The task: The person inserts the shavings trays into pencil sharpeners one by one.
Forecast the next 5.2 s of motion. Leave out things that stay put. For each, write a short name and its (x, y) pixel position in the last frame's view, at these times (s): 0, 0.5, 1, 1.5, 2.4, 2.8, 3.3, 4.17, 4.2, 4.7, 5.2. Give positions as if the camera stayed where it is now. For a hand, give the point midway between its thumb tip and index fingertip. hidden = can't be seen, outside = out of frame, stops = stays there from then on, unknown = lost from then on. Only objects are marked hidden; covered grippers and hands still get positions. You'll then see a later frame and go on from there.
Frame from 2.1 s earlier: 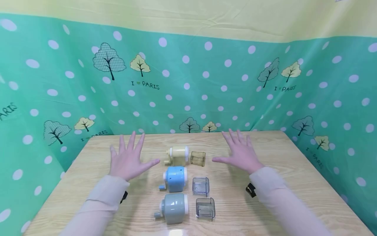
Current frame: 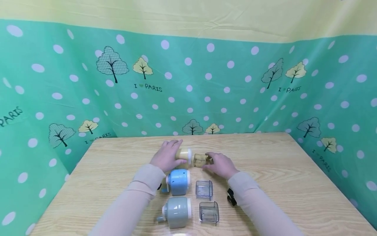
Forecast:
left hand: (182, 151) (182, 154) (183, 155) (183, 159) stops
right hand: (202, 161) (203, 162) (203, 162) (202, 162) (202, 163) (199, 162) (196, 162) (193, 162) (193, 162) (191, 162) (189, 162)

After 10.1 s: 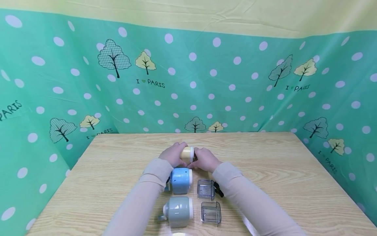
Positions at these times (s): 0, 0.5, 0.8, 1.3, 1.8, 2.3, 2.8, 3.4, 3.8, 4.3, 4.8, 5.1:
left hand: (185, 158) (186, 158) (186, 159) (186, 154) (187, 152) (185, 155) (182, 163) (183, 169) (185, 173) (185, 177) (184, 179) (184, 180)
right hand: (187, 163) (187, 163) (188, 163) (191, 157) (193, 158) (196, 164) (200, 178) (205, 190) (206, 193) stops

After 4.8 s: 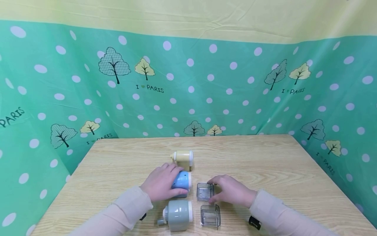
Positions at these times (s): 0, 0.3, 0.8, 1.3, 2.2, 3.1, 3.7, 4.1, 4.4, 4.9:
transparent blue-grey shavings tray: (206, 192) (205, 192) (205, 192) (206, 192) (205, 192) (205, 191) (202, 187) (200, 185) stops
right hand: (206, 196) (206, 196) (205, 196) (205, 195) (205, 195) (205, 194) (202, 190) (200, 187) stops

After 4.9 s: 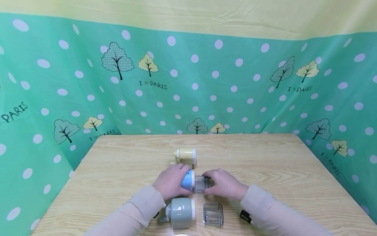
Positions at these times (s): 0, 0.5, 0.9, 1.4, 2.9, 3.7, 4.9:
right hand: (201, 186) (198, 187) (198, 187) (196, 187) (192, 187) (190, 187) (186, 187)

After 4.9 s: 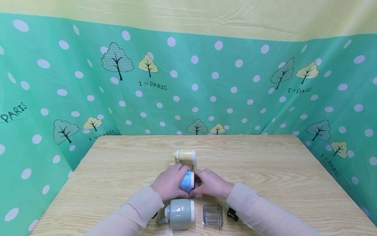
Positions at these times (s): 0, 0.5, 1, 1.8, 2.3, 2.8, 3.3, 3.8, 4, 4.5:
right hand: (186, 188) (186, 189) (187, 190) (185, 188) (185, 188) (184, 189) (185, 188) (186, 186) (186, 187) (193, 184)

